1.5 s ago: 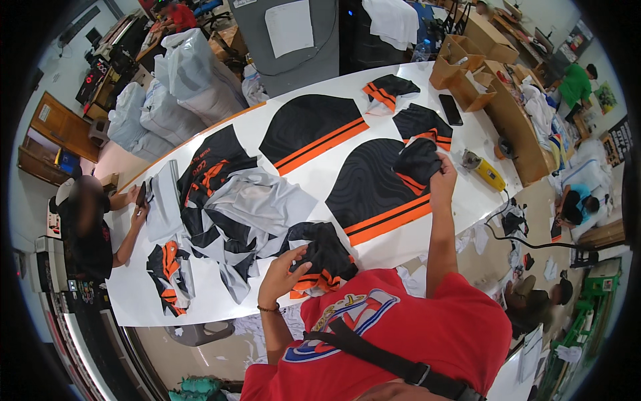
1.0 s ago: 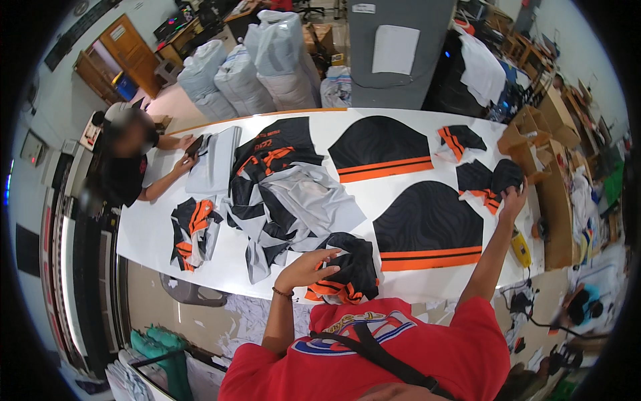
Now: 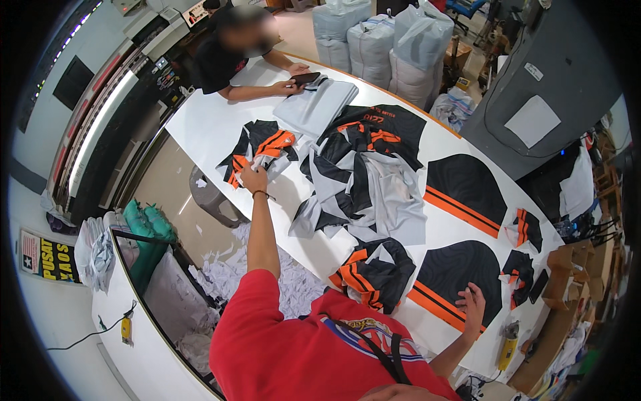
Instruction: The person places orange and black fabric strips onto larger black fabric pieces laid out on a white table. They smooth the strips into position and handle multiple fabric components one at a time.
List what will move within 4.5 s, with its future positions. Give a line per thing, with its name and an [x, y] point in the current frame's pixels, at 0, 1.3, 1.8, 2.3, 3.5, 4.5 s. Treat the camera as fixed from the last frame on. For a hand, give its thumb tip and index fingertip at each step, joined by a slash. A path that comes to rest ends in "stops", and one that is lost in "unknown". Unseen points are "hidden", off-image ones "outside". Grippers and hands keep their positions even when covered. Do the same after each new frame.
black sleeve piece with orange stripes: [246, 168] [402, 273] [430, 247] [409, 256] [365, 267] [365, 267]
black sleeve piece with orange stripes: hidden [255, 169] [255, 169] [255, 169] [249, 169] [262, 201]
left hand: [259, 168]/[250, 165] [391, 272]/[402, 260] [374, 217]/[384, 203] [364, 235]/[373, 224] [269, 170]/[255, 169] [278, 182]/[280, 178]
right hand: [468, 289]/[469, 284] [419, 274]/[418, 267] [475, 275]/[473, 284] [456, 277]/[461, 270] [379, 300]/[380, 284] [389, 273]/[395, 266]

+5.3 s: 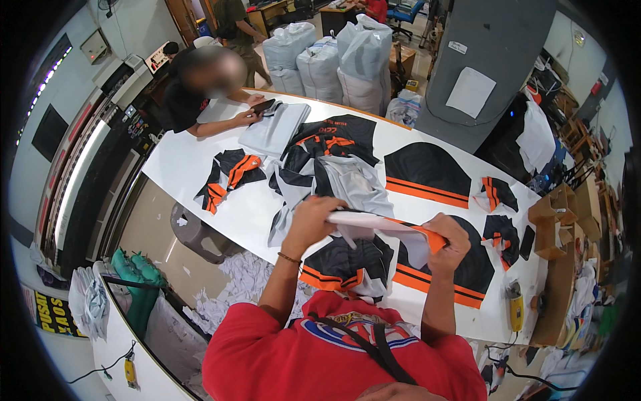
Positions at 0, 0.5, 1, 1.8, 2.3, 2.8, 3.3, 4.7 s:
black sleeve piece with orange stripes: [386, 230] [378, 224] [374, 223] [452, 216] [430, 211] [415, 212] [422, 191] [427, 175]
left hand: [338, 221]/[345, 207] [315, 206]/[322, 192] [305, 198]/[311, 187] [338, 234]/[341, 222] [377, 243]/[377, 207] [355, 208]/[366, 196] [371, 168]/[377, 169] [386, 180]/[385, 175]
right hand: [419, 231]/[423, 226] [439, 232]/[444, 224] [439, 240]/[444, 233] [466, 216]/[469, 207] [440, 210]/[436, 199] [466, 214]/[468, 197] [479, 182]/[479, 182] [467, 207]/[472, 201]

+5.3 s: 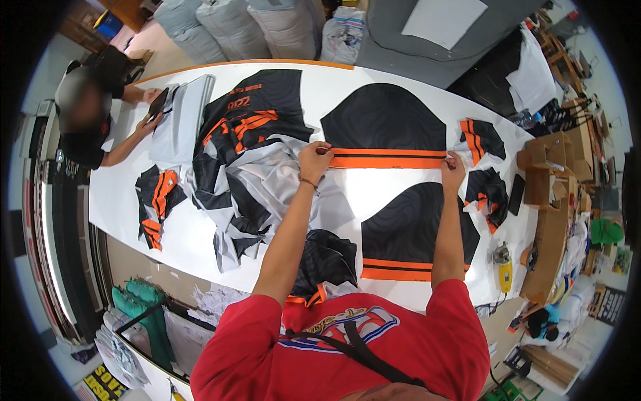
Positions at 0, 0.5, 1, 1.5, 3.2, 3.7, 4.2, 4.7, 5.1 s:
black sleeve piece with orange stripes: [162, 190] [162, 190] [163, 187] [160, 220] [350, 260] [378, 197] [401, 92] [383, 112] [385, 121]
left hand: [331, 153]/[329, 147] [252, 161]/[250, 156] [170, 204]/[166, 204] [142, 212]/[146, 210] [282, 223]/[286, 216] [301, 172]/[300, 167] [321, 80]/[320, 77] [333, 133]/[330, 124] [336, 153]/[331, 141]
right hand: [444, 161]/[449, 152] [455, 163]/[459, 156] [456, 191]/[457, 185] [375, 199]/[373, 190] [411, 275]/[403, 265] [463, 209]/[460, 193] [477, 113]/[473, 99] [437, 141]/[439, 133] [443, 150]/[446, 144]

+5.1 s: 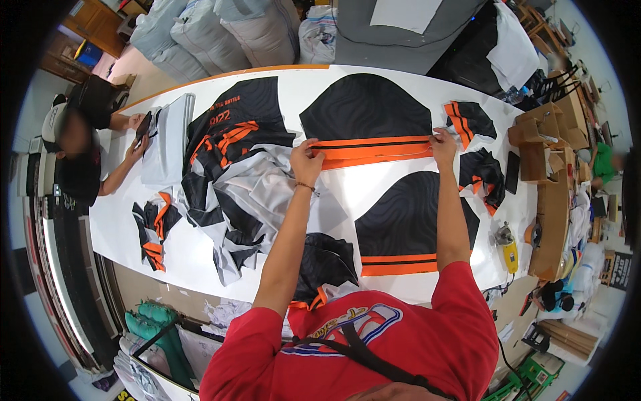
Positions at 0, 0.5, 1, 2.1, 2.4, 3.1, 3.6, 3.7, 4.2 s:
black sleeve piece with orange stripes: [162, 212] [162, 212] [162, 212] [320, 200] [454, 130] [466, 121] stops
black sleeve piece with orange stripes: [151, 251] [151, 251] [151, 251] [151, 251] [151, 251] [156, 245] [151, 235] [142, 239] [198, 262]
left hand: [322, 155]/[316, 143] [330, 162]/[324, 153] [173, 194]/[166, 193] [295, 282]/[291, 275] [195, 250]/[191, 243] [161, 237]/[154, 239] [137, 232]/[139, 232] [121, 234]/[124, 233] [161, 243]/[165, 242]
right hand: [431, 137]/[433, 130] [436, 138]/[441, 131] [451, 170]/[452, 166] [328, 228]/[318, 208] [485, 132]/[488, 116] [480, 194]/[481, 192] [465, 193]/[467, 184] [451, 193]/[453, 182] [278, 291]/[264, 250]

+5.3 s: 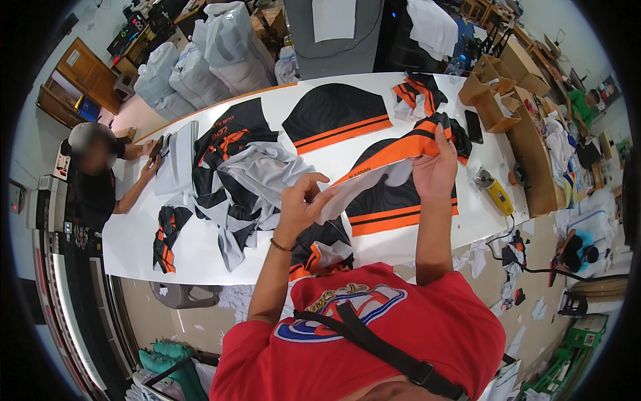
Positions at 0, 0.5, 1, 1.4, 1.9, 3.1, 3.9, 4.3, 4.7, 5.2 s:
black sleeve piece with orange stripes: [386, 163] [356, 196] [428, 92] [420, 96] stops
black sleeve piece with orange stripes: [173, 221] [173, 221] [173, 221] [173, 221] [174, 225] [264, 160] [321, 217] [343, 202] [328, 189] [332, 133]
left hand: [329, 188]/[324, 181] [326, 204]/[328, 198] [289, 212]/[288, 204] [201, 233]/[200, 233] [181, 237]/[173, 234] [216, 147]/[224, 149] [337, 241]/[346, 247] [300, 197]/[309, 194] [279, 195]/[272, 190] [277, 118]/[276, 109]
right hand: [443, 130]/[434, 127] [376, 197]/[377, 167] [426, 100]/[432, 88] [416, 158]/[419, 152] [411, 156]/[411, 149] [300, 184]/[296, 171] [362, 193]/[357, 194] [362, 205]/[361, 193] [395, 166]/[393, 164] [387, 98]/[387, 97]

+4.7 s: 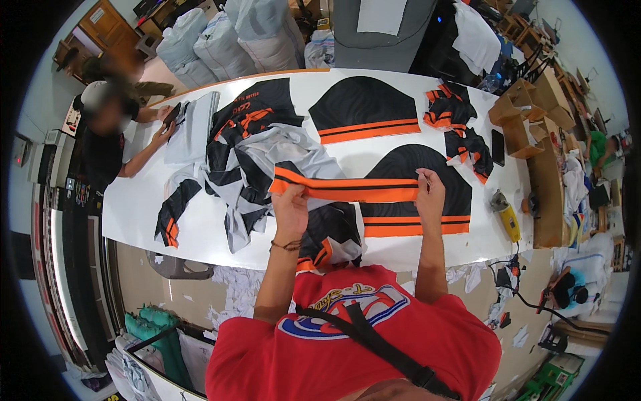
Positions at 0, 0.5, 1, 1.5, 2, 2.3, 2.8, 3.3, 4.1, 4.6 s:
black sleeve piece with orange stripes: [351, 187] [362, 128] [366, 83] [362, 106] [362, 110] [363, 110] [358, 113] stops
black sleeve piece with orange stripes: [184, 187] [184, 187] [184, 187] [184, 187] [184, 187] [184, 187] [184, 187] [186, 193] [262, 192] [264, 196]
left hand: [300, 186]/[293, 179] [308, 103]/[307, 94] [322, 100]/[322, 96] [322, 132]/[321, 130] [322, 139]/[322, 138] [324, 143]/[323, 141] [249, 148]/[247, 145] [192, 200]/[188, 202] [240, 188]/[232, 185] [277, 215]/[267, 215]
right hand: [420, 175]/[418, 172] [422, 103]/[422, 102] [418, 92]/[419, 91] [417, 122]/[419, 120] [419, 126]/[421, 124] [420, 127]/[422, 126] [437, 136]/[440, 135] [423, 156]/[424, 154] [310, 212]/[310, 208] [323, 219]/[323, 217]

